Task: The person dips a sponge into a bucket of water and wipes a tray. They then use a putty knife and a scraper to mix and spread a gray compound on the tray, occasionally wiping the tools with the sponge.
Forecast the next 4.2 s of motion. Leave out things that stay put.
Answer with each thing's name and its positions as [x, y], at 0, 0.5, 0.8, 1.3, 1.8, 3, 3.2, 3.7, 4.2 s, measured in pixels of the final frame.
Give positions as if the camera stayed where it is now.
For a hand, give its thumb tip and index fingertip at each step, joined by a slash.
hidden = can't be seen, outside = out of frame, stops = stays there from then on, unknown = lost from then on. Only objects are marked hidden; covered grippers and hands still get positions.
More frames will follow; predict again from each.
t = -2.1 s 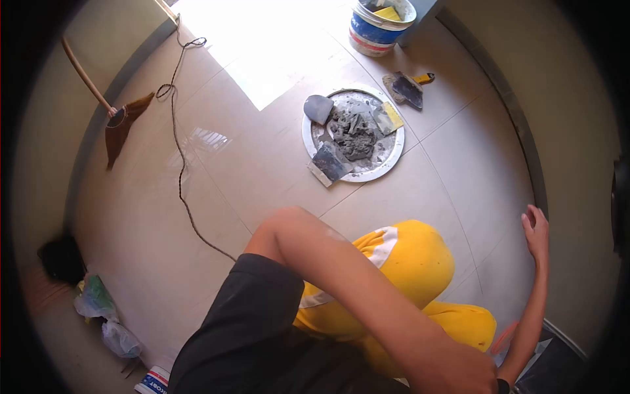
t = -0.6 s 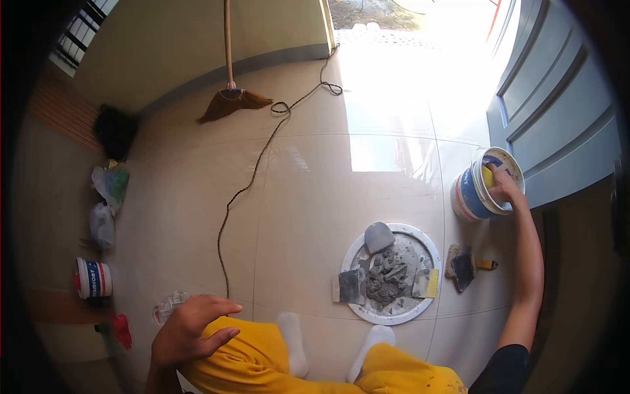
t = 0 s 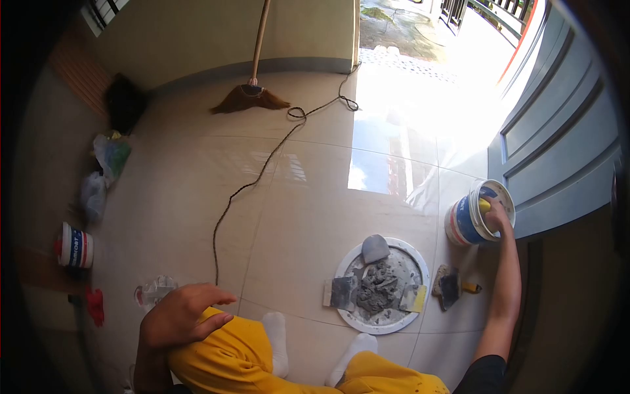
yellow sponge: [484, 205] [486, 204] [487, 202] [500, 210] [404, 293] [386, 300] [398, 287] [389, 286] [404, 280]
left hand: [230, 318]/[230, 299] [228, 316]/[228, 299] [231, 317]/[231, 300] [223, 322]/[226, 304] [216, 315]/[217, 295] stops
right hand: [485, 210]/[483, 196] [487, 206]/[481, 196] [483, 205]/[483, 197] [498, 202]/[497, 194] [403, 299]/[396, 287] [388, 301]/[381, 297] [397, 290]/[391, 286] [390, 287]/[384, 284] [403, 282]/[397, 278]

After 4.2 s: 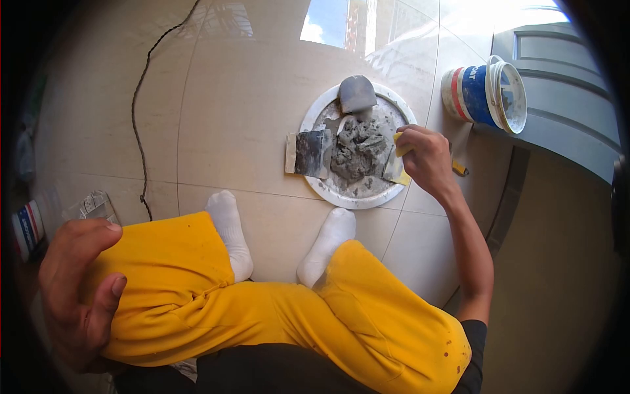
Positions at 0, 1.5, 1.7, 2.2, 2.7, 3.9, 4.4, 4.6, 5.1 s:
yellow sponge: [401, 144] [503, 99] [515, 79] [501, 103] stops
dark metal scraper: [443, 163] [443, 163] [443, 163] [445, 163] [453, 182] [350, 190] [343, 186] [345, 185] [340, 172]
yellow notched spreader: [398, 172] [398, 172] [398, 172] [398, 172] hidden [336, 157] [337, 158] [337, 162] [335, 152]
right hand: [409, 148]/[402, 142] [507, 108]/[515, 87] [526, 95]/[535, 82] [452, 166]/[462, 149] [456, 179]/[459, 169] [370, 212]/[371, 193] [365, 204]/[367, 188] [367, 202]/[369, 187] [357, 193]/[359, 186]

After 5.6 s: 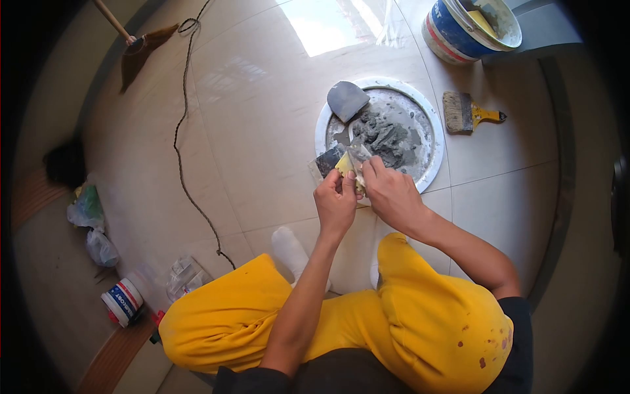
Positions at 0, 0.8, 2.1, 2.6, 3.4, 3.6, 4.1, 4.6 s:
dark metal scraper: [359, 169] [351, 184] [402, 145] [435, 162] [415, 189] [422, 181] [399, 179] [386, 170]
yellow notched spreader: [349, 163] [341, 157] [368, 153] [362, 158] [372, 167] [377, 170] [354, 161] [361, 170]
left hand: [350, 173]/[351, 181] [336, 165]/[342, 169] [353, 174]/[353, 164] [352, 167]/[349, 159] [365, 166]/[360, 163] [370, 169]/[362, 164] [344, 160]/[342, 162] [357, 171]/[351, 165]
right hand: [375, 187]/[374, 180] [370, 193]/[373, 186] [410, 157]/[410, 148] [442, 149]/[428, 145] [416, 171]/[419, 187] [420, 160]/[418, 169] [420, 194]/[407, 176] [408, 180]/[396, 164]

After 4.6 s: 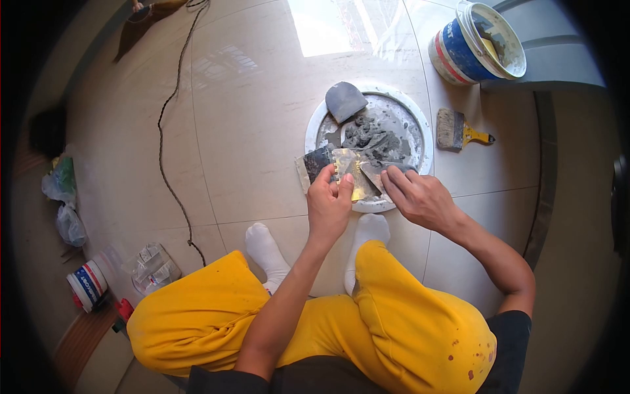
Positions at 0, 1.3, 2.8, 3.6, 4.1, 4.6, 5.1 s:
dark metal scraper: [379, 175] [372, 165] [412, 178] [420, 194] [423, 179] [399, 195] [459, 143]
yellow notched spreader: [351, 173] [340, 161] [355, 165] [365, 164] [350, 160] [328, 158] [336, 152]
left hand: [349, 173]/[342, 166] [335, 169]/[325, 174] [345, 169]/[337, 165] [361, 168]/[352, 167] [340, 158]/[335, 155] [314, 153]/[305, 150] [317, 151]/[309, 149]
right hand: [400, 189]/[389, 171] [388, 189]/[380, 168] [414, 160]/[410, 166] [418, 179]/[413, 193] [430, 185]/[428, 170] [403, 189]/[405, 171] [474, 138]/[476, 132]

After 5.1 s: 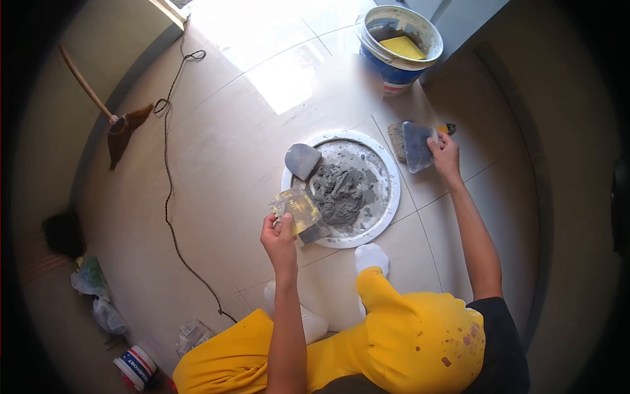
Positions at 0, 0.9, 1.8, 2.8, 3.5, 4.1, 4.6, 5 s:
dark metal scraper: [419, 147] [414, 142] [414, 142] [429, 148] [358, 232] [343, 221] [340, 217] [340, 210]
yellow notched spreader: [296, 210] [360, 203] [387, 192] [383, 200] stops
blue-gray scraper with pale grip: [314, 232] [314, 232] [314, 232] [307, 206] [319, 208] [327, 225] [328, 225] [311, 208]
left hand: [285, 213]/[281, 213] [373, 227]/[373, 217] [288, 193]/[268, 183] [295, 209]/[300, 208] [309, 211]/[309, 201] [318, 223]/[319, 212] [321, 224]/[320, 214] [305, 212]/[301, 203]
right hand: [426, 137]/[428, 130] [376, 209]/[377, 208] [396, 189]/[397, 184] [425, 155]/[425, 140] [378, 240]/[365, 227] [364, 225]/[355, 212] [362, 226]/[350, 211] [362, 226]/[348, 211]

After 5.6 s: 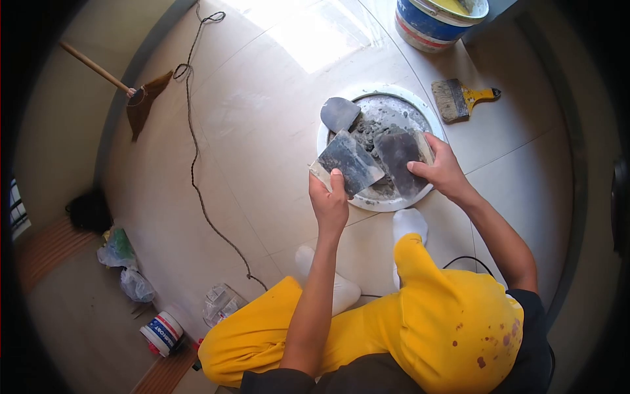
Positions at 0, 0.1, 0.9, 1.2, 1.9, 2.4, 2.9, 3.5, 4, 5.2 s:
dark metal scraper: [404, 161] [405, 171] [404, 175] [434, 151] [427, 133] [424, 141] [383, 175] [413, 171] [416, 166] [463, 102]
blue-gray scraper with pale grip: [348, 164] [348, 164] [353, 165] [375, 167] [377, 158] [346, 148] [340, 154] [351, 160] [360, 163] [328, 174]
left hand: [336, 167]/[333, 157] [337, 167]/[336, 157] [342, 167]/[340, 159] [352, 179]/[357, 166] [355, 181]/[370, 162] [343, 164]/[333, 150] [347, 165]/[337, 157] [346, 169]/[340, 157] [351, 172]/[341, 157] [318, 176]/[318, 169]
right hand: [413, 162]/[407, 142] [413, 163]/[403, 146] [427, 180]/[421, 169] [441, 152]/[434, 142] [446, 143]/[437, 132] [439, 150]/[439, 144] [404, 185]/[395, 165] [419, 165]/[403, 148] [423, 159]/[417, 151] [449, 141]/[464, 124]

